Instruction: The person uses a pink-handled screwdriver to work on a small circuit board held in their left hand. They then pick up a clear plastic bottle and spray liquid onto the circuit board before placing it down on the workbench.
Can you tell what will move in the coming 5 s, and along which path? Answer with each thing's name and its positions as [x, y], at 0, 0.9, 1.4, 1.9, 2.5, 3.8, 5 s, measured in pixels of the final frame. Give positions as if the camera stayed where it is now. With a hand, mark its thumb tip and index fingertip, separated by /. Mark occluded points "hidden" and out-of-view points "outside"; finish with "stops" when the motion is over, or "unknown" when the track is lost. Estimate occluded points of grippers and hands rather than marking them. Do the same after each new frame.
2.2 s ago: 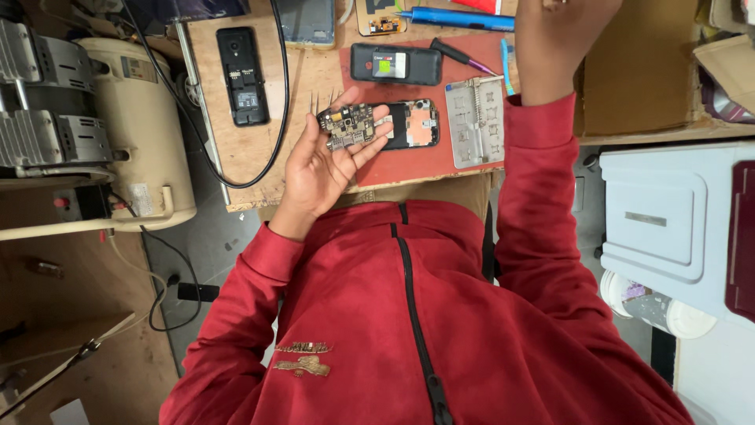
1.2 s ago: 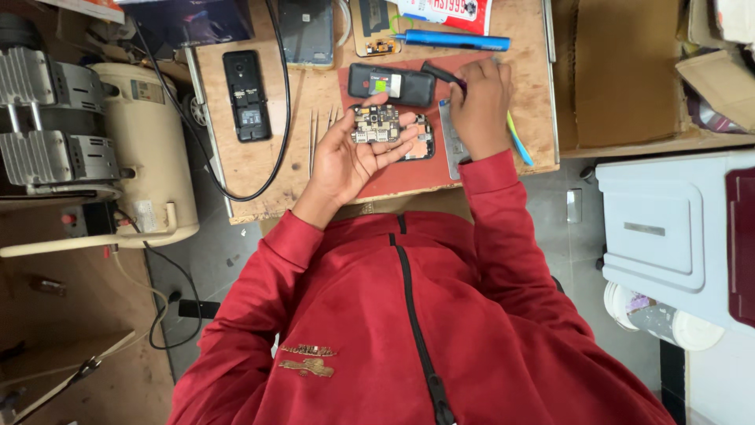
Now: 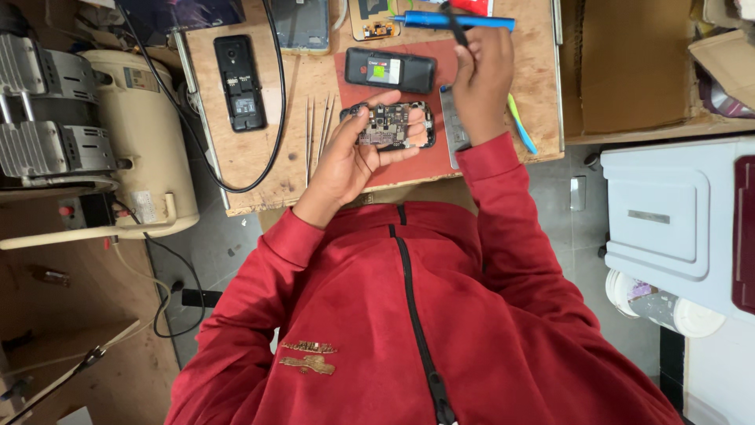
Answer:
small phone circuit board: [383, 125] [399, 124] [395, 122] [385, 119] [391, 116] [391, 120] [390, 133]
pink and black screwdriver: [458, 29] [437, 129] [444, 132] [423, 157] [426, 136] [439, 137] [453, 132]
left hand: [362, 106]/[397, 93] [374, 117]/[405, 94] [379, 120]/[400, 92] [368, 118]/[387, 115] [380, 130]/[396, 95] [391, 141]/[397, 103] [389, 142]/[388, 119]
right hand: [461, 46]/[469, 41] [399, 132]/[419, 106] [401, 130]/[426, 113] [394, 142]/[409, 138] [393, 126]/[420, 114] [406, 127]/[425, 122] [436, 120]/[445, 116]

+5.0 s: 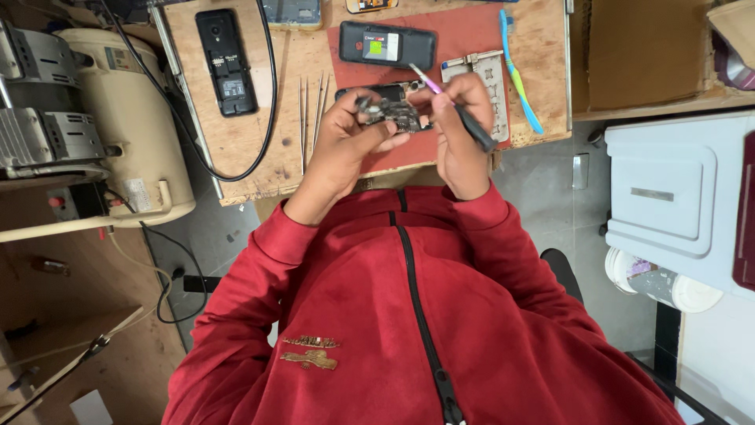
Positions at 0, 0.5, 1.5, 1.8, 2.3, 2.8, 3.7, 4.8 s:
small phone circuit board: [390, 113] [389, 103] [386, 106] [387, 111] [388, 111] [393, 112] [405, 126] [411, 115]
pink and black screwdriver: [460, 112] [472, 143] [464, 135] [469, 119] [483, 116] [454, 120] [470, 108] [482, 103]
left hand: [390, 124]/[389, 99] [390, 114]/[387, 89] [386, 116]/[386, 93] [389, 122]/[389, 99] [386, 120]/[386, 98] [392, 126]/[392, 98] [379, 123]/[399, 105] [339, 92]/[346, 62]
right hand: [440, 99]/[450, 94] [437, 127]/[447, 121] [430, 121]/[433, 120] [439, 114]/[440, 117] [445, 109]/[448, 108] [410, 118]/[430, 89] [425, 128]/[442, 100] [436, 112]/[455, 92]

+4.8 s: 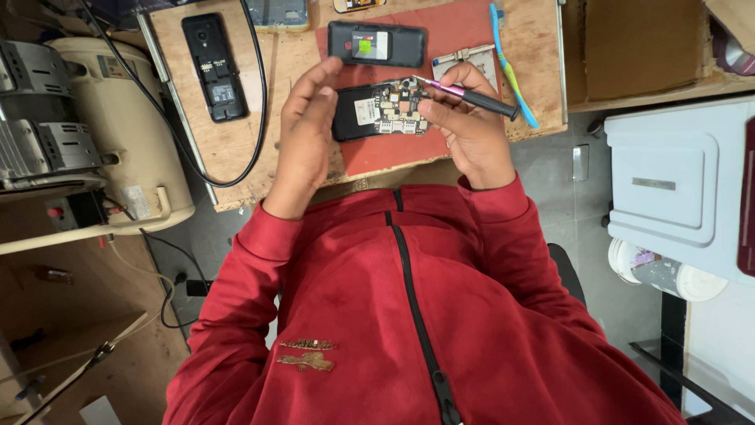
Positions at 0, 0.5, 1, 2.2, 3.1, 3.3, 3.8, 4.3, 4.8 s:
small phone circuit board: [401, 111] [389, 109] [385, 113] [366, 118] [366, 118] [366, 119] [365, 116] [374, 128] [373, 126]
pink and black screwdriver: [473, 97] [466, 101] [465, 105] [422, 159] [419, 156] [420, 156] [415, 159] [423, 126] [422, 141]
left hand: [329, 90]/[334, 60] [381, 118]/[378, 108] [382, 120]/[378, 110] [362, 118]/[371, 100] [366, 119]/[372, 108] [367, 119]/[372, 106] [364, 118]/[369, 101] [378, 130]/[383, 117] [378, 128]/[382, 117]
right hand: [427, 107]/[446, 87] [420, 103]/[438, 87] [420, 109]/[440, 85] [397, 135]/[404, 130] [394, 133]/[401, 133] [395, 137]/[401, 134] [392, 131]/[398, 128] [398, 117]/[396, 96] [394, 119]/[397, 108]

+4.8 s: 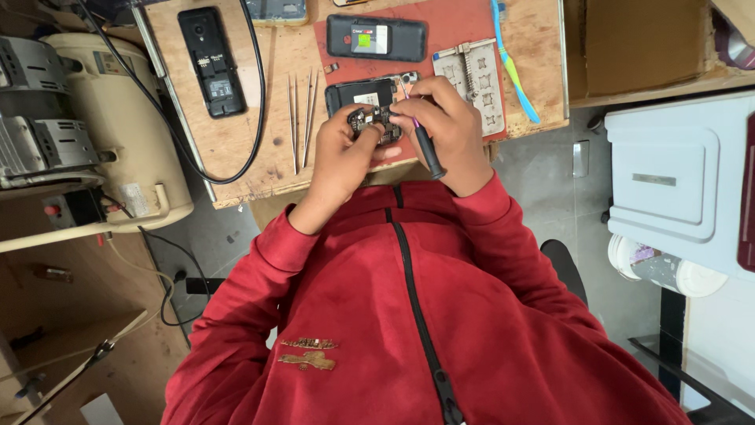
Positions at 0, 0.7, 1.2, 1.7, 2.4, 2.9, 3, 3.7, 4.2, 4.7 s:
small phone circuit board: [374, 124] [365, 120] [365, 118] [380, 108] [390, 92] [391, 94] [391, 92] [389, 87] [399, 104] [398, 117]
pink and black screwdriver: [423, 139] [440, 107] [480, 95] [446, 118] [459, 109] [456, 110] [457, 109] [444, 132] [461, 108] [464, 110]
left hand: [378, 126]/[383, 115] [371, 122]/[369, 103] [370, 121]/[367, 102] [367, 109]/[379, 100] [369, 108]/[377, 85] [372, 113]/[364, 64] [377, 119]/[366, 63] [375, 119]/[362, 62] [374, 121]/[378, 80] [366, 107]/[376, 107]
right hand: [395, 117]/[398, 106] [421, 82]/[420, 67] [459, 69]/[459, 58] [409, 109]/[408, 104] [425, 96]/[417, 88] [420, 106]/[417, 75] [420, 108]/[417, 77] [411, 107]/[423, 73] [420, 96]/[427, 72] [420, 99]/[425, 89]

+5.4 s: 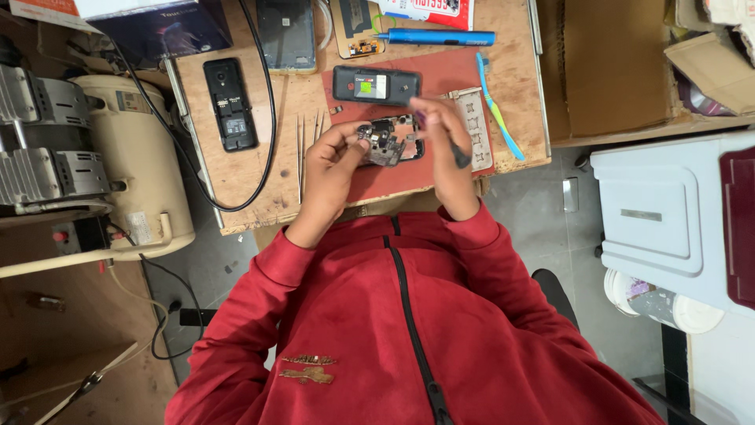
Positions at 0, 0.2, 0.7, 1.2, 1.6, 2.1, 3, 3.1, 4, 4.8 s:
small phone circuit board: [380, 144] [366, 154] [364, 153] [361, 149] [364, 151] [365, 153] [368, 154] [371, 156] [367, 157] [364, 155]
pink and black screwdriver: [448, 143] [491, 142] [432, 121] [437, 127] [419, 140] [416, 142] [406, 144] [409, 140] [405, 144] [408, 137]
left hand: [364, 142]/[369, 126] [365, 141]/[369, 127] [362, 134]/[370, 122] [372, 146]/[370, 122] [374, 147]/[371, 124] [376, 148]/[371, 126] [378, 152]/[376, 126] [381, 153]/[378, 128] [377, 154]/[375, 130] [374, 151]/[371, 127]
right hand: [435, 119]/[420, 114] [480, 110]/[462, 136] [423, 128]/[427, 113] [432, 134]/[483, 100] [420, 147]/[447, 131] [417, 150]/[446, 125] [399, 145]/[421, 135] [400, 143]/[422, 130] [395, 143]/[424, 132] [402, 144]/[432, 124]

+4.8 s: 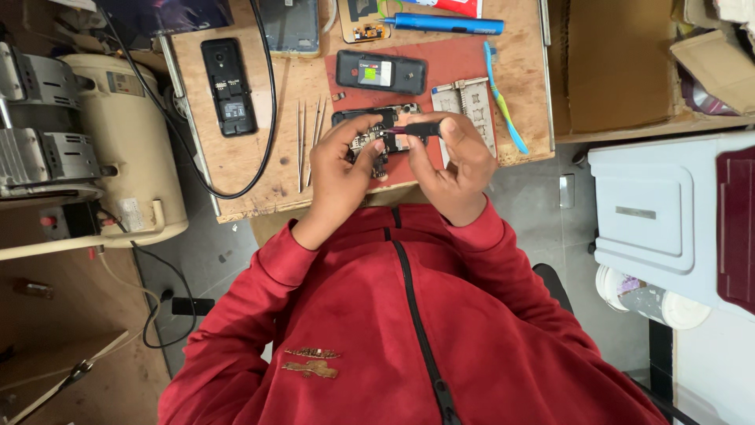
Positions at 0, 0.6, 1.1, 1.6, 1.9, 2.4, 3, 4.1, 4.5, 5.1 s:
pink and black screwdriver: [419, 129] [426, 128] [431, 128] [424, 136] [423, 137] [426, 134] [423, 136] [427, 132] [436, 131] [410, 143]
right hand: [410, 136]/[447, 116] [413, 138]/[455, 116] [414, 136]/[462, 113] [412, 141]/[450, 128] [416, 145]/[454, 128] [420, 144]/[459, 126] [413, 144]/[452, 125] [419, 141]/[451, 116] [425, 142]/[469, 121] [395, 140]/[397, 131]

